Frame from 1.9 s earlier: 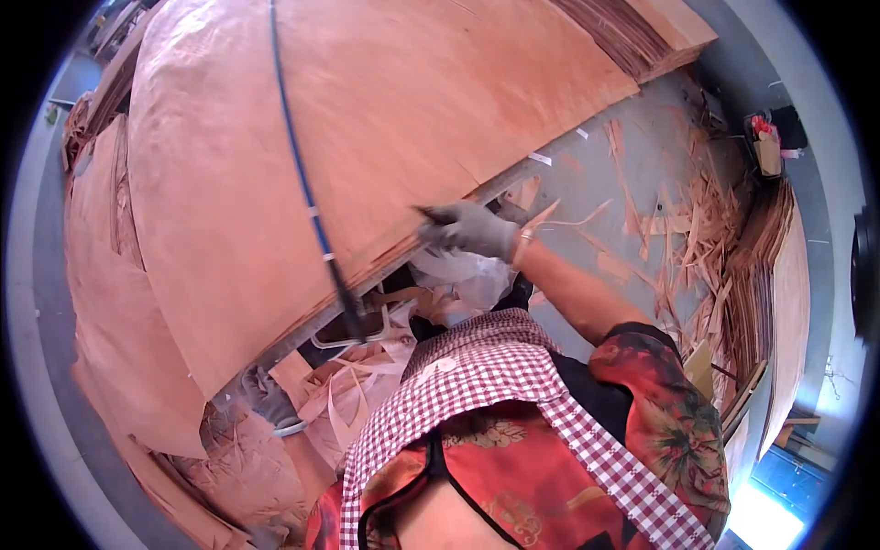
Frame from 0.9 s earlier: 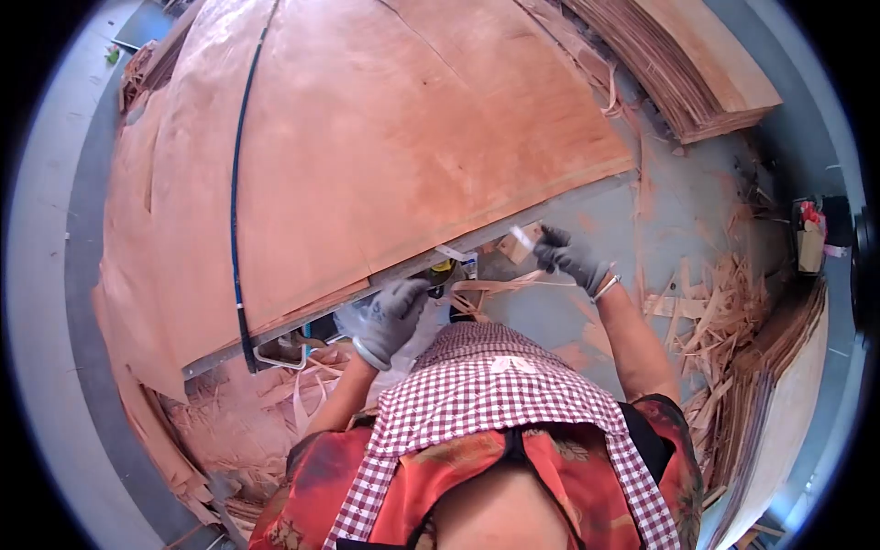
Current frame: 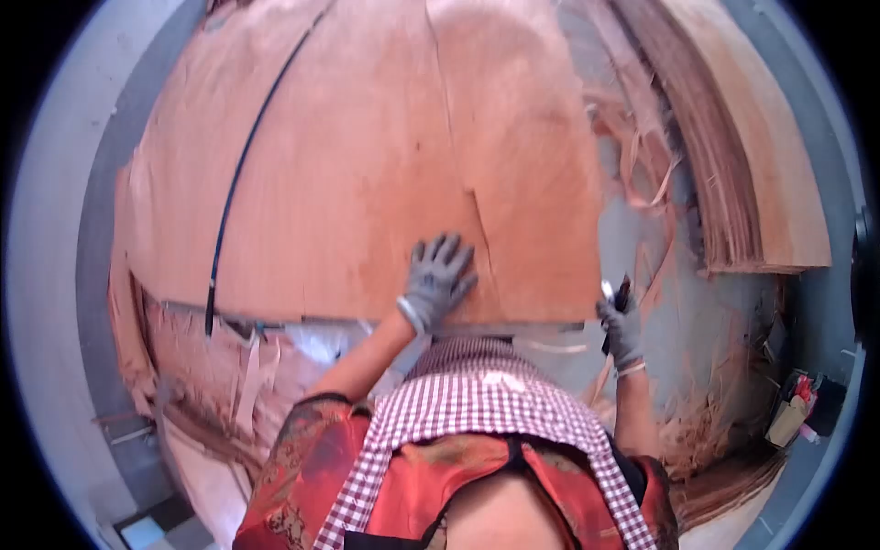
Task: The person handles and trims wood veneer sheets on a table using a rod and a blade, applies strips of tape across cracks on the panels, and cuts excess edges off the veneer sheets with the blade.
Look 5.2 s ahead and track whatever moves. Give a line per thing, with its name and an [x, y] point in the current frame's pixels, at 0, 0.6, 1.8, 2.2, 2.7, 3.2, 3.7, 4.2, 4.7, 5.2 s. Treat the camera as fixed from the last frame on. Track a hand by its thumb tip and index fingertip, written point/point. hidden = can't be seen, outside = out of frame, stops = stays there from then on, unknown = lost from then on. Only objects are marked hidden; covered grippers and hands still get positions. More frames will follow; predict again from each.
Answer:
dark cutting blade: [623, 293] [637, 278] [493, 190] [492, 248] [506, 270] [479, 253] [520, 337] [743, 306] [672, 92] [493, 49]
short white tape strip: [606, 290] [621, 273] [476, 199] [466, 259] [474, 270] [478, 275] stops
long white tape strip: [366, 326] [366, 326] [366, 326] [366, 326] [366, 326] [361, 331] [458, 349] [744, 288] [647, 98] [495, 61]
left hand: [473, 279]/[467, 248] [495, 282]/[493, 254] [477, 226]/[475, 194] [470, 224]/[472, 198] [485, 314]/[483, 280] [363, 337]/[368, 335] [468, 366]/[471, 374] [731, 273]/[728, 274] [602, 98]/[605, 104] [441, 80]/[421, 75]
right hand: [600, 304]/[618, 276] [625, 279]/[622, 276] [488, 207]/[494, 208] [485, 266]/[484, 267] [502, 282]/[516, 276] [471, 266]/[474, 267] [509, 360]/[488, 340] [736, 317]/[734, 313] [671, 98]/[670, 96] [497, 60]/[499, 62]

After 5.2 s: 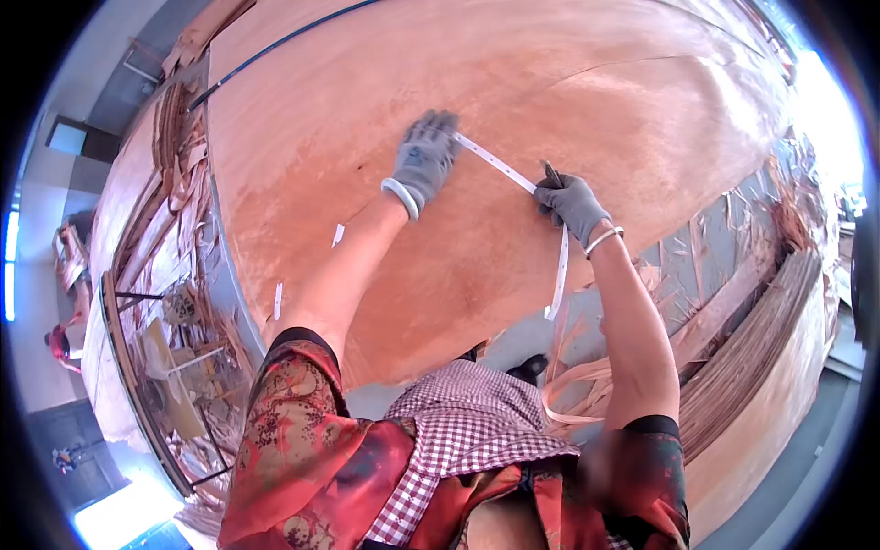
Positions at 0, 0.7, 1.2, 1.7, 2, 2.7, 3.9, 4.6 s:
dark cutting blade: [551, 176] [753, 217] [765, 41] [681, 70] [674, 75] [685, 77] [613, 67] [745, 65]
long white tape strip: [529, 187] [733, 260] [753, 109] [692, 111] [695, 113] [696, 118] [646, 117] [735, 134]
left hand: [453, 141]/[447, 117] [492, 158]/[482, 129] [647, 111]/[636, 81] [642, 77]/[637, 56] [644, 71]/[639, 54] [647, 72]/[639, 55] [594, 86]/[581, 63] [606, 93]/[597, 72]
right hand: [535, 190]/[537, 193] [750, 224]/[743, 221] [754, 43]/[744, 37] [679, 76]/[674, 79] [674, 85]/[675, 85] [681, 86]/[682, 89] [615, 76]/[611, 77] [741, 65]/[730, 60]

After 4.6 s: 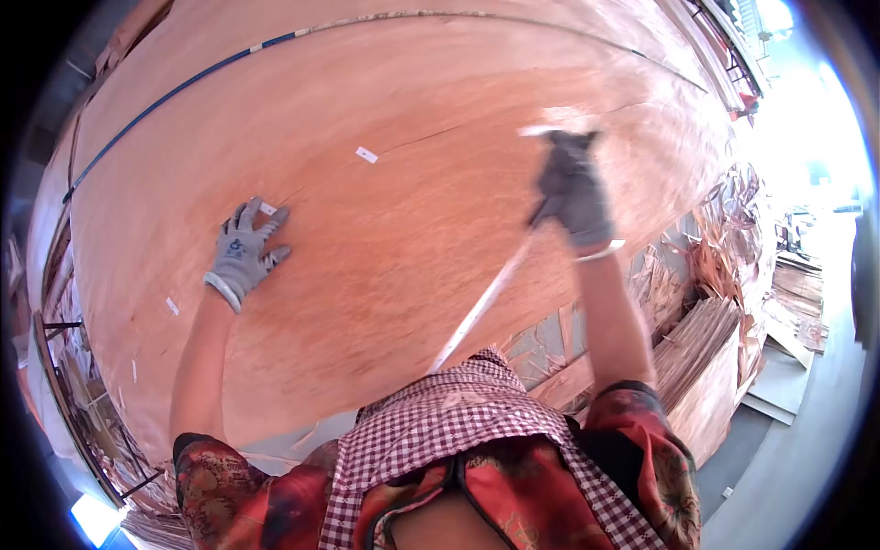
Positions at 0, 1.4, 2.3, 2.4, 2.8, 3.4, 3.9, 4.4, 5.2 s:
dark cutting blade: [583, 143] [546, 206] [548, 128] [556, 135] [592, 108] [604, 129] [658, 97] [656, 106] [750, 289]
long white tape strip: [485, 298] [597, 254] [584, 225] [586, 225] [554, 210] [591, 217] [613, 195] [644, 181] [703, 285]
left hand: [283, 247]/[281, 212] [499, 138]/[478, 104] [520, 139]/[517, 114] [521, 139]/[519, 114] [524, 135]/[522, 113] [577, 135]/[579, 115] [586, 129]/[588, 111] [643, 120]/[644, 105] [634, 122]/[631, 105]
right hand: [569, 145]/[549, 135] [551, 206]/[544, 203] [544, 140]/[544, 139] [547, 147]/[546, 150] [581, 116]/[577, 117] [595, 140]/[595, 146] [653, 102]/[648, 101] [655, 113]/[653, 118] [744, 284]/[744, 283]

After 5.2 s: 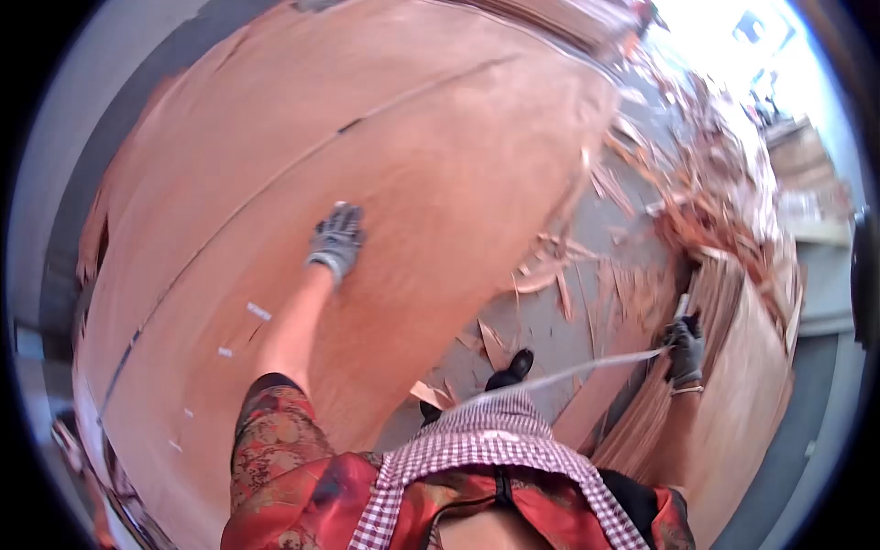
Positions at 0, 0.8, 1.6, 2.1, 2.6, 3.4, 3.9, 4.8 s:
dark cutting blade: [692, 324] [720, 237] [687, 118] [636, 55] [588, 11] outside outside outside
long white tape strip: [591, 364] [709, 233] [669, 124] [625, 57] [584, 10] outside outside outside
left hand: [361, 234]/[356, 210] [520, 163]/[511, 148] [576, 68]/[563, 53] [574, 62]/[560, 48] [569, 49]/[557, 36] [491, 15]/[480, 12] [490, 19]/[476, 17] outside
right hand: [678, 323]/[678, 320] [712, 240]/[712, 237] [684, 121]/[683, 122] [654, 60]/[651, 60] [592, 12]/[588, 11] outside outside outside

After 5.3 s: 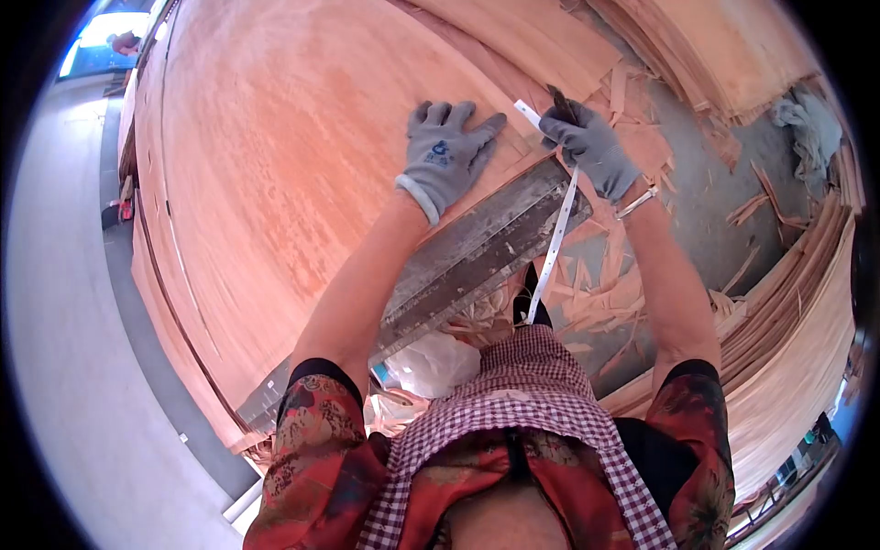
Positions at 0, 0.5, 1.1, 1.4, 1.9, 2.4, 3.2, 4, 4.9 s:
dark cutting blade: [561, 106] [521, 106] [550, 125] [591, 230] [359, 494] [273, 537] [248, 471] hidden [167, 288]
long white tape strip: [561, 227] [557, 226] [558, 245] [540, 331] [350, 516] [287, 546] [258, 481] hidden hidden
left hand: [487, 142]/[496, 122] [509, 171]/[509, 137] [512, 171]/[509, 136] [519, 184]/[504, 148] [368, 466]/[363, 453] [346, 507]/[345, 501] [349, 479]/[355, 479] [246, 437]/[248, 433] [212, 370]/[215, 369]
right hand: [539, 124]/[540, 125] [507, 128]/[513, 127] [541, 156]/[548, 155] [554, 246]/[557, 248] [362, 493]/[347, 481] [283, 544]/[277, 540] [253, 479]/[257, 477] [234, 438]/[234, 432] [170, 296]/[170, 289]

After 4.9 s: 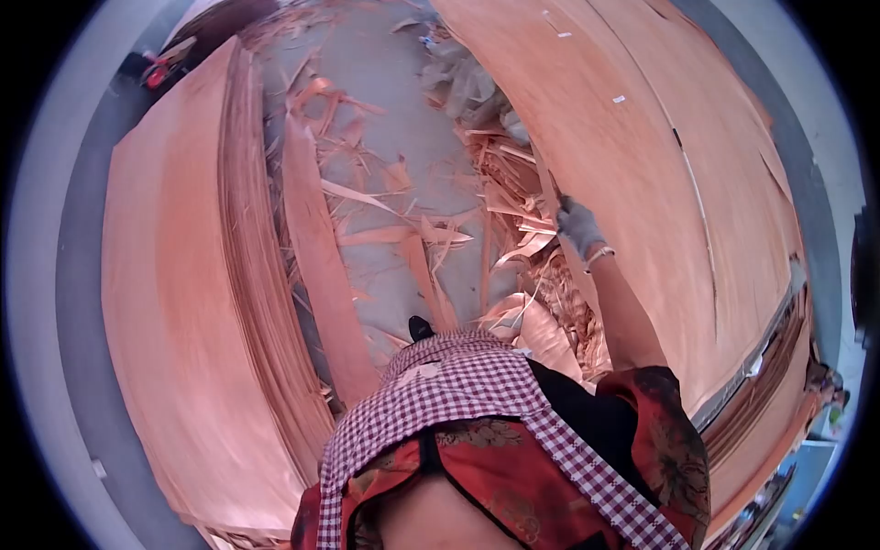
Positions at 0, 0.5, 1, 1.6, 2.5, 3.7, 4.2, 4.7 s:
dark cutting blade: [558, 192] [491, 175] [389, 30] outside outside outside outside outside
left hand: [352, 413]/[351, 411] [301, 218]/[303, 219] [281, 182]/[284, 186] [291, 30]/[294, 33] [293, 15]/[295, 18] outside outside outside
right hand: [558, 210]/[564, 199] [493, 180]/[502, 183] [381, 31]/[383, 40] outside/[377, 1] outside outside outside outside

